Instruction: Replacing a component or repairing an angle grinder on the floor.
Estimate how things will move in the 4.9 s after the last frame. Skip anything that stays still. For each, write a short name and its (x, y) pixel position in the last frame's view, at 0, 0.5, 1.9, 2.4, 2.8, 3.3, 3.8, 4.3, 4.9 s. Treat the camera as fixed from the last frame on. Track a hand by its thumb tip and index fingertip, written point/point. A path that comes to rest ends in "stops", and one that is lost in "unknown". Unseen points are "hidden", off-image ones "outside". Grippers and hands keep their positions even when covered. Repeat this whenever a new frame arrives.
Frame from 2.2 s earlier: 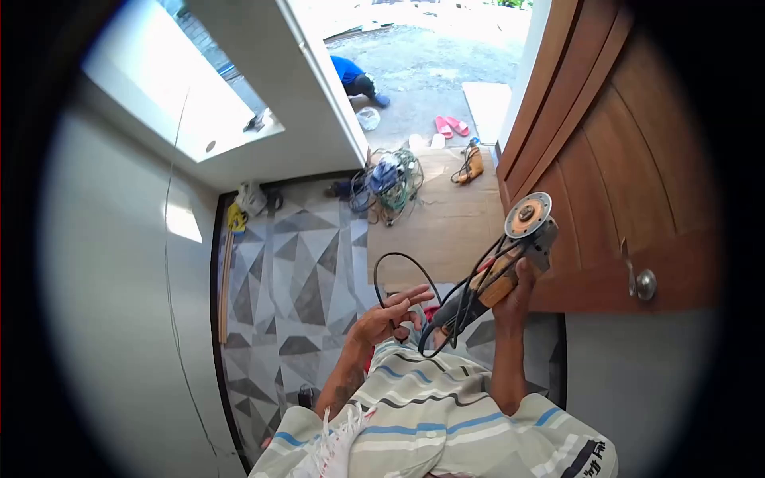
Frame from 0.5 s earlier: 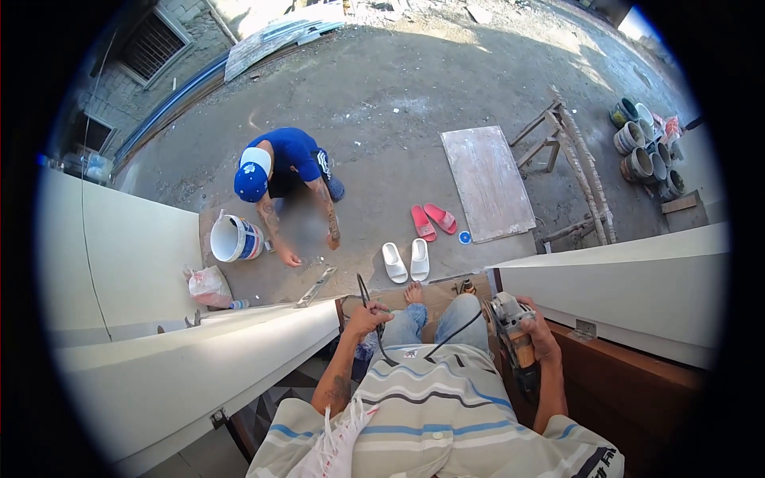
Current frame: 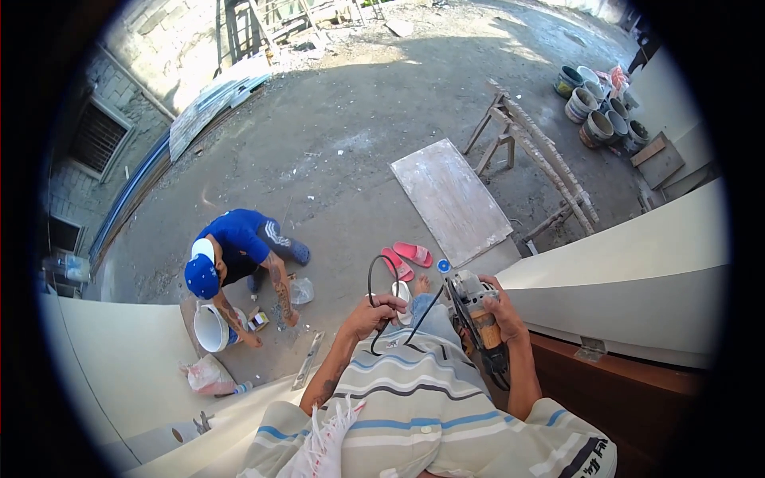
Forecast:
orange and black angle grinder: (484, 326) (510, 281) (514, 183) (441, 208) (442, 233) (452, 270) (479, 248) (470, 240) (464, 232)
orange-centred grinding disc: (455, 299) (492, 245) (562, 180) (451, 183) (438, 212) (462, 249) (505, 255) (498, 241) (488, 230)
small metal lock nut: hidden hidden hidden hidden hidden hidden (506, 254) (499, 240) (488, 229)
black power cord with plug: (382, 299) (479, 227) (377, 144) (400, 128) (394, 84) (433, 95) (453, 178) (452, 206) (452, 206)
left hand: (394, 317)/(403, 308) (484, 246)/(481, 249) (385, 155)/(374, 157) (408, 132)/(403, 134) (405, 77)/(401, 81) (439, 86)/(438, 89) (451, 182)/(448, 180) (459, 225)/(469, 231) (467, 219)/(485, 212)
right hand: (487, 300)/(476, 280) (515, 255)/(514, 248) (533, 179)/(562, 206) (450, 193)/(467, 208) (447, 228)/(455, 227) (456, 256)/(470, 271) (488, 264)/(499, 253) (488, 257)/(488, 239) (483, 239)/(485, 237)

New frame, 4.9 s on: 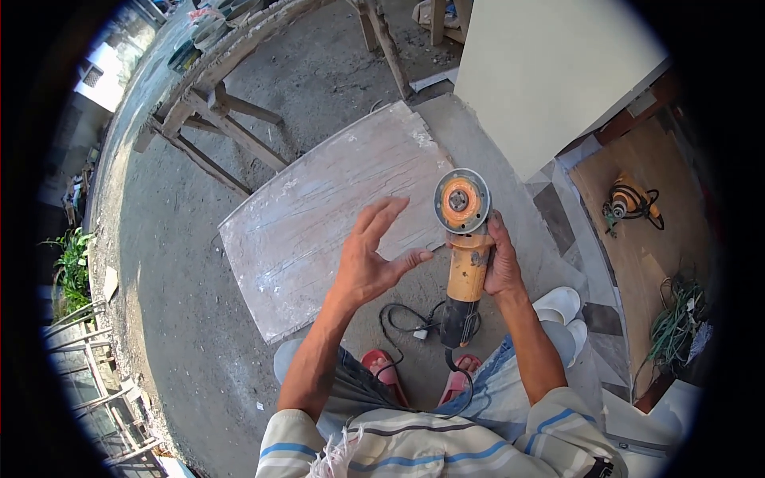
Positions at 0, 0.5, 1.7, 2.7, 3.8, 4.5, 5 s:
orange and black angle grinder: (466, 272) (456, 294) (443, 324) (431, 291) (432, 307) stops
orange-centred grinding disc: (461, 201) (437, 252) hidden (434, 228) (465, 250) (463, 256) (468, 248)
small metal lock nut: (458, 200) (417, 245) hidden (427, 218) (431, 233) (427, 235) (438, 251)
left hand: (434, 264)/(409, 205) (430, 278)/(428, 216) (444, 289)/(446, 258) (386, 212)/(382, 223) (410, 239)/(423, 236) (409, 241)/(422, 220) (439, 273)/(431, 230)
right hand: (497, 216)/(476, 210) (458, 254)/(452, 235) (447, 270)/(422, 274) (456, 234)/(422, 243) (462, 246)/(422, 251) (460, 248)/(422, 251) (464, 245)/(427, 244)

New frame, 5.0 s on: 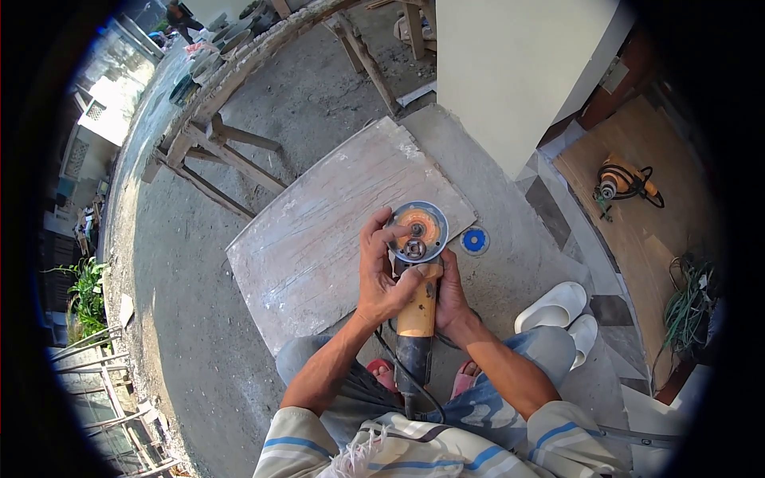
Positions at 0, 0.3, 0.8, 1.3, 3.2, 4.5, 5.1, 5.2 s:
orange and black angle grinder: (416, 308) (419, 302) (428, 296) (450, 308) (482, 312) (445, 302) stops
orange-centred grinding disc: (417, 231) (418, 223) (431, 224) (392, 189) (563, 167) stops
blue cutting disc: (475, 240) (475, 240) (475, 240) (475, 240) hidden (410, 236) (456, 241) (457, 242)
small metal lock nut: (415, 249) (444, 238) hidden hidden hidden hidden hidden hidden
left hand: (418, 269)/(406, 229) (425, 261)/(411, 233) (375, 225)/(383, 233) (356, 195)/(354, 206) (456, 250)/(451, 242) (395, 243)/(393, 242) (434, 237)/(433, 240) (442, 241)/(438, 245)
right hand: (446, 243)/(411, 246) (447, 238)/(408, 241) (461, 237)/(423, 245) (473, 243)/(446, 245) (513, 247)/(464, 254) (482, 244)/(440, 251) stops

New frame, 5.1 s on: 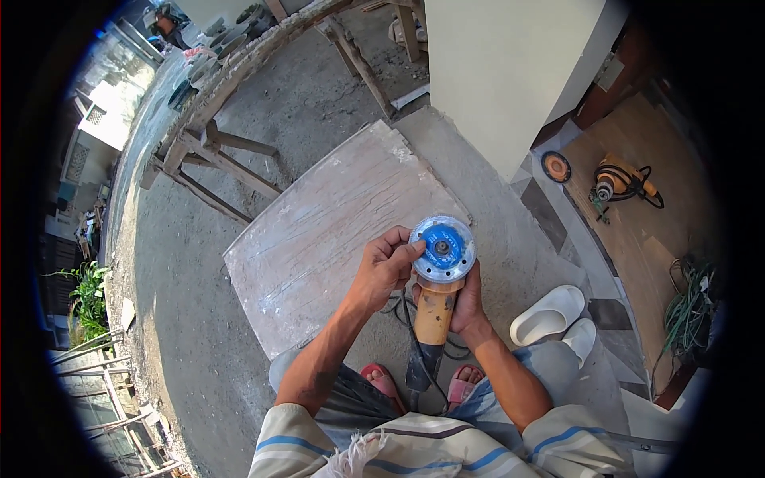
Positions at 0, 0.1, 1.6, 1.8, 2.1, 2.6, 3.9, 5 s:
orange and black angle grinder: (434, 313) (434, 313) (493, 339) (504, 352) (479, 370) (482, 364) (431, 347) (428, 317)
blue cutting disc: (441, 247) (443, 249) (514, 273) (515, 285) (515, 303) (513, 298) (432, 287) (412, 256)
small metal lock nut: hidden hidden hidden hidden (263, 340) (263, 340) (285, 281) (360, 272)
left hand: (420, 243)/(420, 246) (428, 247)/(425, 251) (84, 375)/(80, 381) unknown
right hand: (475, 249)/(428, 258) (473, 250)/(428, 261) (507, 292)/(471, 278) (517, 315)/(489, 291) (495, 327)/(461, 305) (501, 317)/(465, 301) (472, 280)/(421, 297) (443, 272)/(436, 255)

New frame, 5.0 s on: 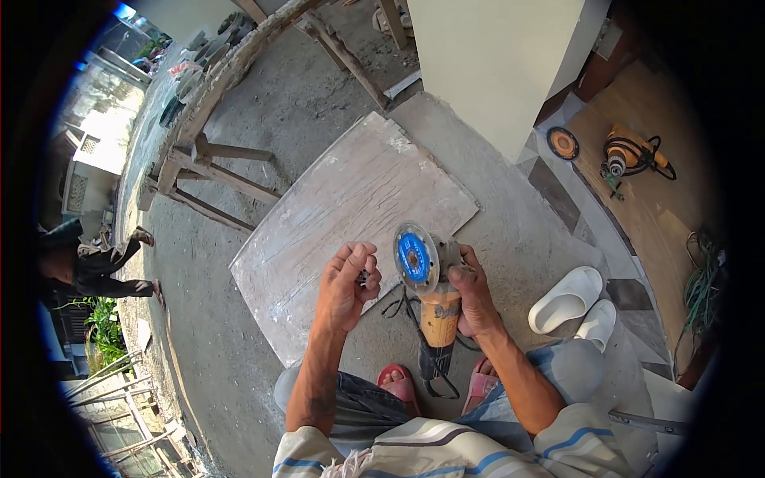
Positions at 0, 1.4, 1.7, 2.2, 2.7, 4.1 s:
orange and black angle grinder: (439, 318) (474, 354) (448, 354) (448, 332) (445, 326) (464, 365)
blue cutting disc: (415, 257) (433, 278) (423, 272) (418, 272) (413, 273) (435, 285)
left hand: (359, 250)/(371, 250) (428, 329)/(435, 300) (414, 326)/(421, 295) (401, 314)/(411, 291) (410, 302)/(411, 288) (427, 318)/(430, 295)
right hand: (451, 270)/(443, 250) (489, 288)/(445, 291) (484, 282)/(434, 299) (470, 297)/(446, 290) (463, 304)/(450, 285) (477, 295)/(444, 317)

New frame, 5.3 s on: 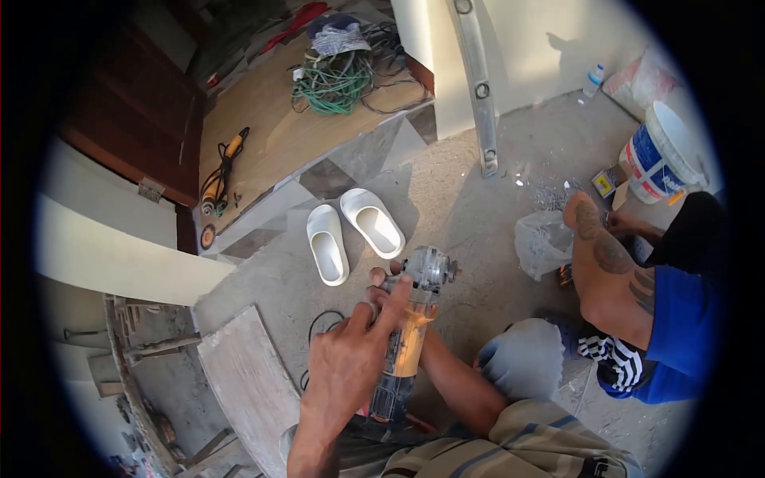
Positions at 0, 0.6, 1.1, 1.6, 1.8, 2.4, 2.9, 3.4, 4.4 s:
orange and black angle grinder: (408, 337) (439, 348) (437, 345) (439, 337) (434, 336) (431, 334) (435, 337) (456, 341) (473, 336)
left hand: (376, 334)/(405, 284) (408, 335)/(445, 279) (416, 330)/(453, 283) (434, 329)/(471, 286) (433, 329)/(471, 287) (434, 331)/(472, 288) (436, 330)/(471, 286) (445, 332)/(469, 294) (464, 328)/(482, 294)
right hand: (405, 262)/(380, 271) (532, 235)/(512, 218) (487, 223)/(466, 203) (452, 258)/(437, 238) (438, 278)/(425, 259) (431, 275)/(415, 269) (442, 268)/(423, 274) (458, 270)/(434, 278) (470, 264)/(470, 276)

